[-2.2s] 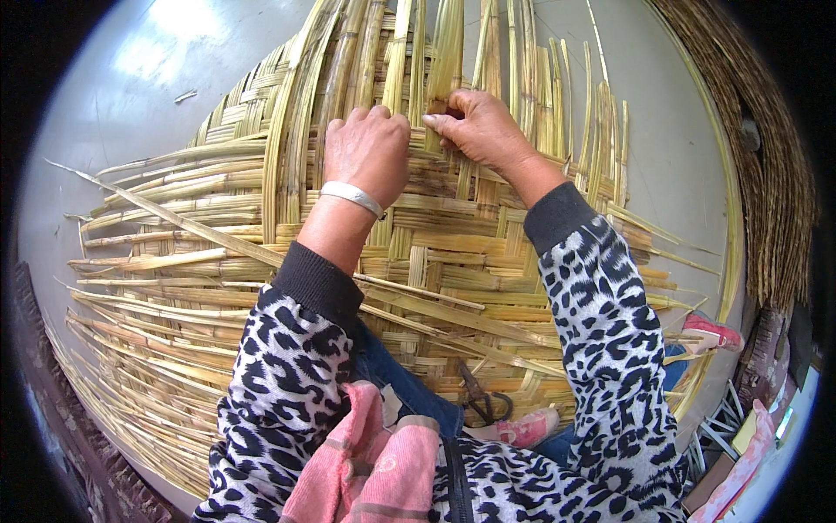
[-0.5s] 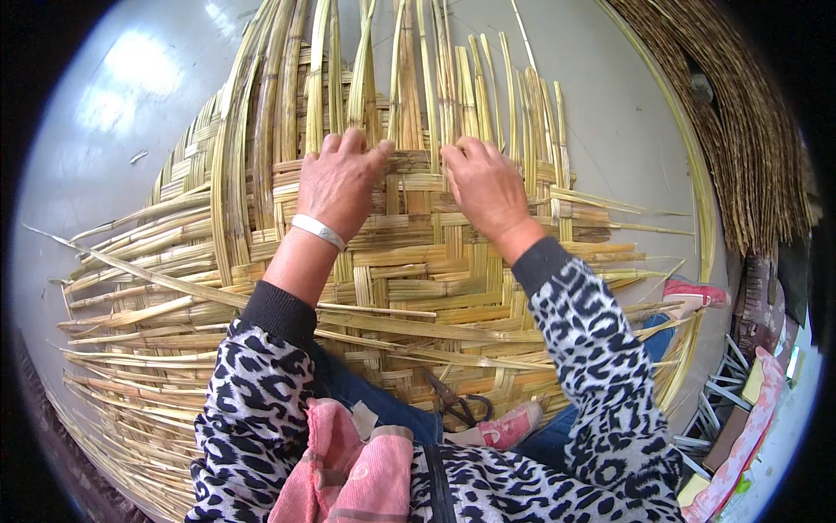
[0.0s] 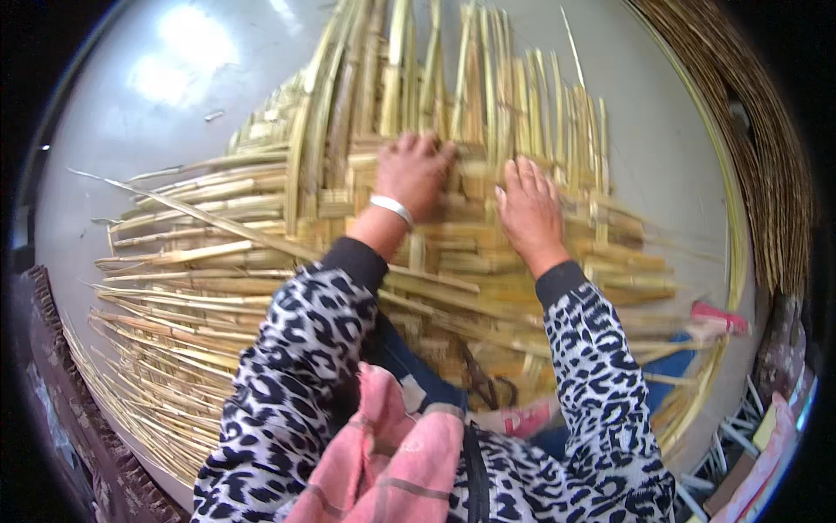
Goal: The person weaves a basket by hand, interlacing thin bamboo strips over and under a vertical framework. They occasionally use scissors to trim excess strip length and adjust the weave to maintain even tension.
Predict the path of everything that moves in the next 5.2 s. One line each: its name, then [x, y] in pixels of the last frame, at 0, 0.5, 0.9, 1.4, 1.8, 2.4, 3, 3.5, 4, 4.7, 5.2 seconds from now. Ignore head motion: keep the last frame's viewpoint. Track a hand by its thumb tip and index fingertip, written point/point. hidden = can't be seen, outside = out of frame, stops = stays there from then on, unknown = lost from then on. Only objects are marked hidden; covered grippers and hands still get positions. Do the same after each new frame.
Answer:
long flat yellow-green bamboo strip: [311, 255] [428, 278] [468, 290] [449, 186] [573, 417] [565, 342] [433, 220] [484, 118] [461, 106] [401, 82] [395, 96]
narrow pale bamboo strip: [299, 124] [299, 124] [299, 124] [299, 124] [299, 124] [299, 124] [299, 124] [309, 105] [299, 142] stops
left hand: [437, 181]/[451, 147] [417, 283]/[419, 271] [456, 319]/[446, 309] [506, 329]/[522, 307] [508, 448]/[551, 394] [411, 269]/[422, 259] [340, 193]/[359, 189] [319, 119]/[318, 117] [263, 249]/[259, 220] [279, 238]/[268, 215] [280, 226]/[267, 207]
right hand: [499, 192]/[512, 164] [500, 365]/[506, 352] [536, 339]/[520, 317] [541, 344]/[482, 345] [696, 334]/[675, 321] [706, 331]/[702, 319] [479, 251]/[485, 250] [499, 176]/[494, 177] [478, 193]/[485, 192] [470, 195]/[478, 186] [469, 197]/[478, 186]

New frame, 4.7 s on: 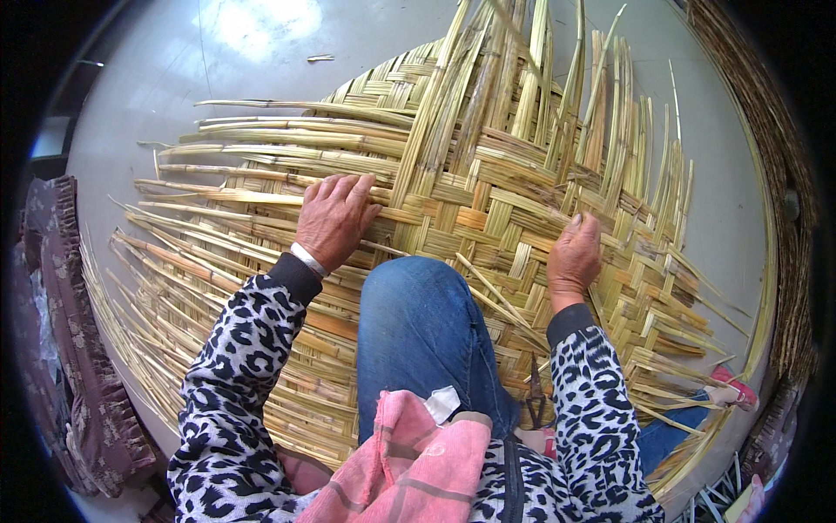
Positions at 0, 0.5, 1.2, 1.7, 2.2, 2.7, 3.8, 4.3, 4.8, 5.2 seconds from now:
long flat yellow-green bamboo strip: [543, 92] [534, 102] [534, 103] [542, 100] [533, 88] [531, 98] [528, 92] [527, 97] [532, 100] [548, 109]
narrow pale bamboo strip: [421, 118] [421, 118] [421, 118] [421, 118] [421, 118] [424, 103] [335, 116] [335, 115] [447, 40] [447, 40]
small bunch of long bamboo strips: [320, 112] [320, 112] [320, 112] [320, 112] [320, 112] [320, 112] [305, 102] [315, 98] [299, 67] [317, 108]
left hand: [377, 207]/[371, 178] [384, 194]/[374, 170] [392, 169]/[380, 147] [395, 167]/[380, 150] [406, 162]/[382, 140] [425, 131]/[403, 131] [310, 98]/[318, 97] [295, 106]/[319, 92] [372, 69]/[395, 67] [366, 127]/[373, 128]

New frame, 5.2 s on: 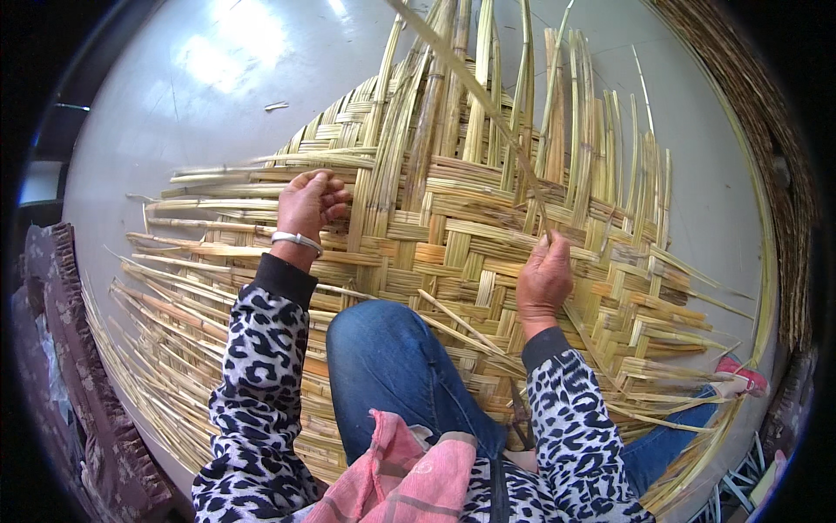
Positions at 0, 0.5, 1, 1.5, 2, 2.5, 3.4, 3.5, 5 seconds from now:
long flat yellow-green bamboo strip: [502, 124] [513, 98] [506, 111] [533, 85] [572, 93] [530, 54] [557, 56] [557, 61] [427, 105]
bunch of brownish bamboo strips: [415, 115] [415, 115] [415, 115] [423, 96] [420, 100] [416, 100] [416, 88] [417, 89] [403, 82]
bunch of pale yellow bamboo strips: [496, 102] [496, 102] [496, 102] [496, 102] [496, 102] [489, 97] [517, 85] [515, 85] [476, 80]
left hand: [323, 173]/[330, 172] [412, 116]/[384, 107] [402, 109]/[386, 89] [420, 86]/[428, 93] [404, 71]/[438, 76] [407, 68]/[442, 77] [407, 72]/[436, 80] [407, 72]/[435, 80] [391, 88]/[395, 87]
right hand: [541, 240]/[550, 231] [544, 240]/[550, 234] [544, 244]/[551, 236] [549, 252]/[554, 246] [573, 163]/[566, 167] [533, 79]/[527, 86] [549, 35]/[533, 38] [555, 34]/[532, 35] [552, 136]/[559, 149]

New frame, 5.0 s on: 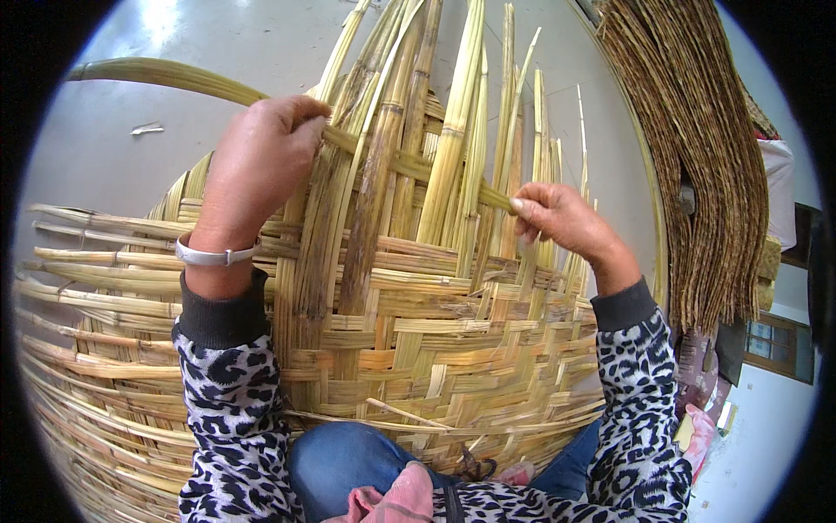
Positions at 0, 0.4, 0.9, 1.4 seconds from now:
long flat yellow-green bamboo strip: [366, 148] [327, 169] [308, 202] [309, 199]
left hand: [324, 118]/[324, 114] [326, 150]/[304, 153] [307, 181]/[278, 187] [311, 190]/[281, 192]
right hand: [512, 203]/[512, 216] [488, 213]/[492, 216] [482, 238]/[483, 235] [492, 234]/[500, 237]

